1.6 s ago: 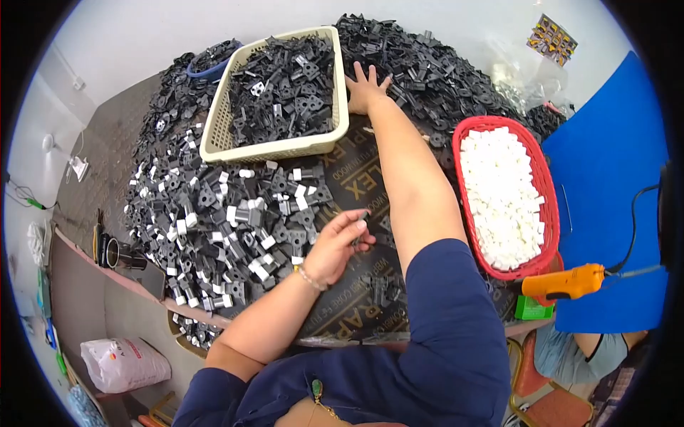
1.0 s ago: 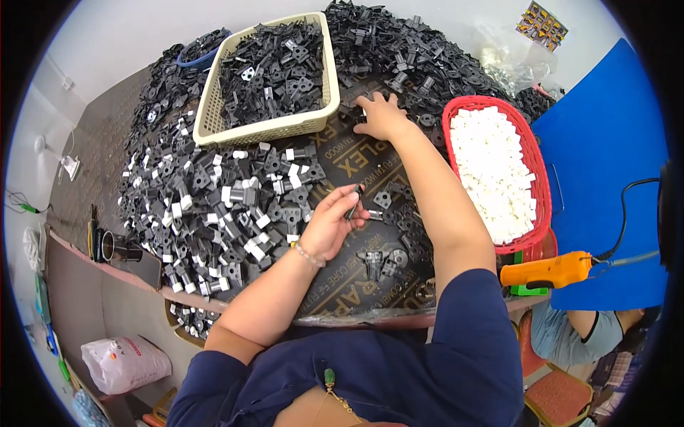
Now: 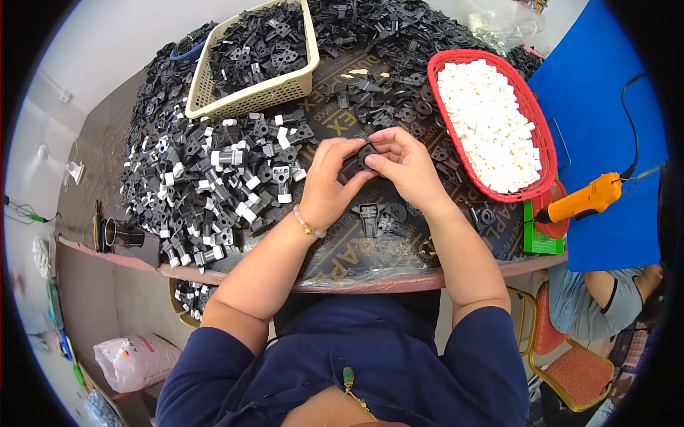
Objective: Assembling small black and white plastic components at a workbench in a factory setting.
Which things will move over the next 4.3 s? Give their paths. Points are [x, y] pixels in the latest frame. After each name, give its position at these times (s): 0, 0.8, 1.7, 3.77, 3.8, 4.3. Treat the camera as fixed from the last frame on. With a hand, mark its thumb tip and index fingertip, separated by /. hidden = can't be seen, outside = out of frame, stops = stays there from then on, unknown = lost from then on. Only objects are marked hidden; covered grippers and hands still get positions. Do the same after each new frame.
black plastic bracket half: [352, 164] [357, 163] [351, 146] hidden hidden hidden
black plastic bracket half: [368, 156] [371, 158] [351, 146] hidden hidden hidden
left hand: [366, 177]/[361, 143] [348, 161]/[355, 147] [352, 164]/[353, 159] [319, 142]/[332, 137] [320, 142]/[333, 137] [342, 147]/[344, 144]
right hand: [368, 162]/[367, 139] [369, 172]/[370, 143] [475, 134]/[482, 126] [346, 102]/[340, 82] [348, 105]/[341, 86] [364, 169]/[353, 149]

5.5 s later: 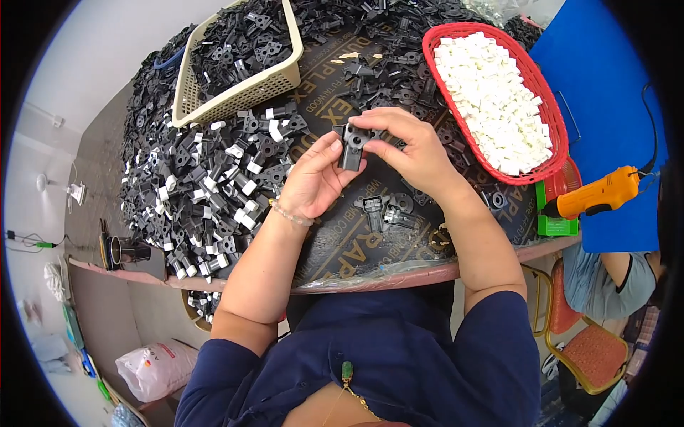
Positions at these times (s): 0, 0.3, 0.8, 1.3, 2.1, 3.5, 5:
black plastic bracket half: [345, 145] [348, 145] [359, 149] [355, 144] [320, 135] hidden hidden
black plastic bracket half: [355, 145] [351, 145] [359, 149] [355, 144] [320, 135] hidden hidden
left hand: [337, 143]/[346, 131] [336, 144]/[346, 132] [360, 163]/[362, 153] [349, 160]/[350, 136] [340, 143]/[326, 127] [314, 137]/[333, 136] [328, 138]/[339, 126]
right hand: [372, 145]/[361, 121] [367, 147]/[355, 126] [372, 145]/[369, 137] [493, 125]/[494, 120] [368, 138]/[366, 121] [349, 102]/[354, 86] [355, 162]/[349, 115]

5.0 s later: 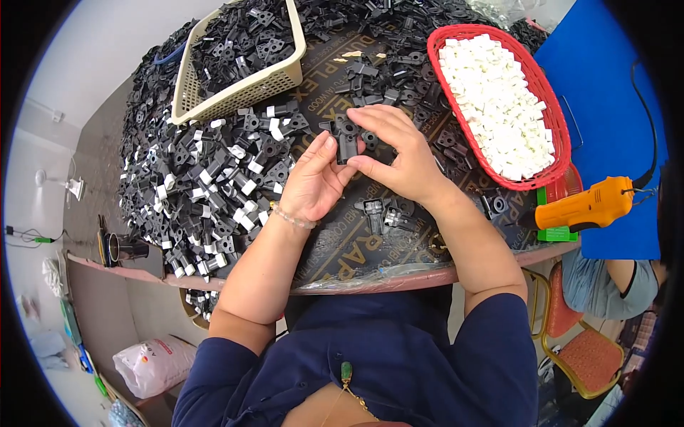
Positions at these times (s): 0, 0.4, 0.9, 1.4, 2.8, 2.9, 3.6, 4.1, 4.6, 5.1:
black plastic bracket half: [341, 141] [350, 142] [361, 149] [338, 133] [358, 152] [351, 134] hidden hidden hidden hidden
black plastic bracket half: [348, 139] [353, 142] [361, 149] [338, 133] [358, 152] [351, 134] hidden hidden hidden hidden
white plastic cap: hidden hidden hidden hidden [371, 172] [356, 158] hidden hidden hidden hidden
black plastic bracket half: hidden hidden hidden hidden hidden hidden hidden hidden [346, 145] [357, 159]
left hand: [330, 138]/[341, 127] [343, 146]/[354, 129] [358, 167]/[359, 154] [345, 154]/[339, 132] [345, 148]/[364, 136] [322, 134]/[353, 131] [293, 119]/[296, 101] [313, 116]/[324, 108] [357, 152]/[348, 122] [354, 167]/[355, 151]
right hand: [357, 164]/[352, 116] [361, 162]/[357, 121] [371, 149]/[372, 139] [507, 142]/[505, 134] [362, 184]/[347, 124] [346, 174]/[340, 117] [258, 153]/[261, 106] [272, 110]/[274, 93] [372, 143]/[357, 129] [400, 193]/[386, 178]

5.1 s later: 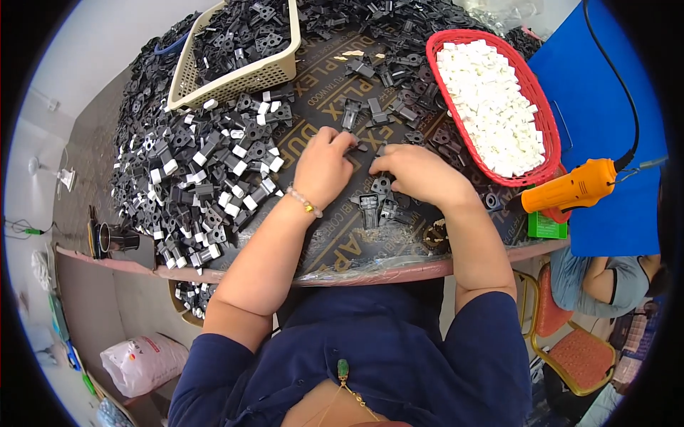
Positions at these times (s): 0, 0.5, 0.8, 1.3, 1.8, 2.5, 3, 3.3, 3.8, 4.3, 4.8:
black plastic bracket half: [354, 153] [355, 136] [346, 136] [355, 139] [365, 142] [348, 125] [330, 129] [333, 131] [325, 105] hidden hidden
black plastic bracket half: [382, 186] [374, 134] [373, 126] [359, 136] [367, 141] [352, 125] [332, 128] [334, 130] [317, 106] hidden hidden
white plastic cap: hidden hidden hidden hidden hidden hidden [366, 132] [364, 138] [328, 131] hidden hidden
left hand: [351, 161]/[352, 145] [351, 144]/[353, 124] [338, 140]/[341, 124] [344, 140]/[355, 125] [359, 157]/[361, 143] [351, 147]/[343, 118] [343, 137]/[325, 108] [345, 140]/[323, 113] [302, 119]/[332, 120] [300, 124]/[315, 122] [340, 135]/[345, 124]
right hand: [395, 187]/[382, 173] [372, 143]/[372, 118] [371, 138]/[373, 109] [366, 146]/[365, 112] [374, 141]/[373, 122] [492, 139]/[499, 136] [366, 138]/[366, 130] [362, 138]/[362, 133] [313, 149]/[316, 90] [261, 99]/[270, 95] [366, 139]/[357, 112]

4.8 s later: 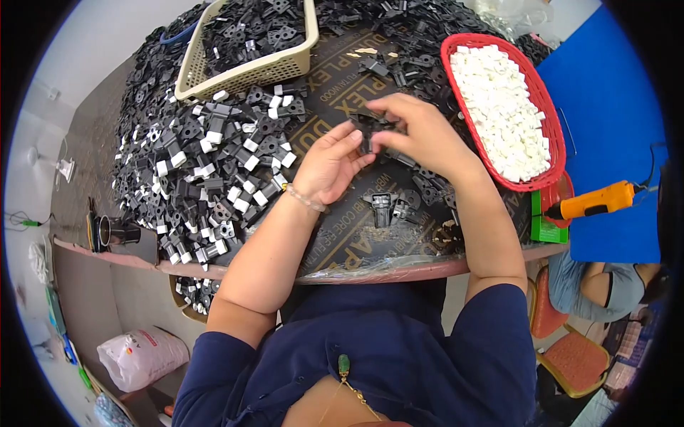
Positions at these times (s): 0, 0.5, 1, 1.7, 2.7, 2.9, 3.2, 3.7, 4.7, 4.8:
black plastic bracket half: [366, 132] [359, 135] [360, 137] [371, 137] [385, 148] [372, 132] [350, 123] [347, 131] [336, 121] [338, 121]
black plastic bracket half: hidden [412, 170] [413, 165] [381, 141] [385, 148] [373, 132] [351, 123] [347, 131] [335, 121] [338, 121]
white plastic cap: hidden hidden hidden hidden hidden hidden hidden [247, 95] [368, 125] [370, 126]
left hand: [355, 132]/[360, 122] [351, 131]/[354, 124] [353, 134]/[357, 126] [366, 139]/[367, 123] [378, 162]/[376, 152] [371, 150]/[369, 143] [358, 135]/[343, 112] [347, 124]/[341, 110] [349, 126]/[329, 103] [353, 128]/[330, 103]
right hand: [382, 139]/[374, 111] [415, 179]/[405, 155] [410, 166]/[413, 147] [383, 163]/[388, 120] [398, 147]/[400, 135] [462, 117]/[465, 111] [498, 131]/[504, 123] [254, 110]/[216, 63] [366, 127]/[363, 115] [368, 129]/[365, 117]

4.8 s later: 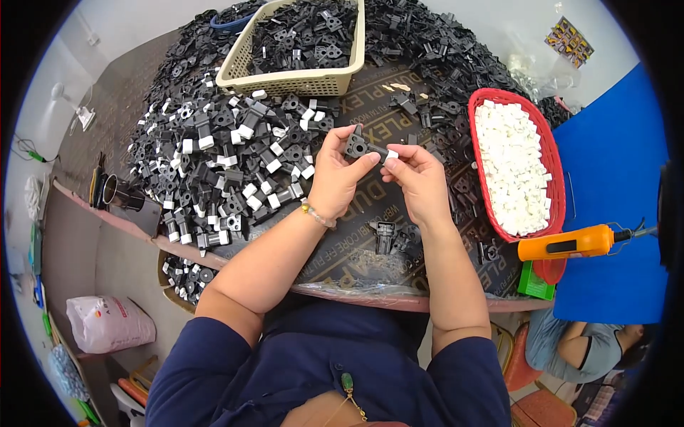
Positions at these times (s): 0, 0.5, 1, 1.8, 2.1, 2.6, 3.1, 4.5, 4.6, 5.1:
cream plastic basket of black parts: [295, 47] [295, 47] [295, 47] [295, 47] [295, 47] [301, 36] [309, 28] [295, 37] stops
black plastic bracket half: [363, 146] [378, 155] hidden hidden hidden hidden hidden hidden hidden hidden
black plastic bracket half: [363, 146] [378, 155] hidden hidden hidden hidden hidden hidden hidden hidden
white plastic cap: [391, 157] [395, 171] hidden hidden hidden hidden hidden hidden hidden hidden
left hand: [376, 155]/[359, 128] [379, 157]/[383, 138] [354, 137]/[380, 144] [361, 150]/[378, 157] [364, 153]/[381, 159] [371, 155]/[384, 159] [375, 155]/[389, 158] stops
right hand: [389, 160]/[388, 147] [383, 179]/[389, 133] [276, 142]/[281, 90] [346, 67]/[337, 55] [328, 41]/[334, 32] [239, 46]/[227, 41] [254, 39]/[249, 33] [259, 30]/[232, 26] [257, 31]/[231, 28] [250, 33]/[239, 30]

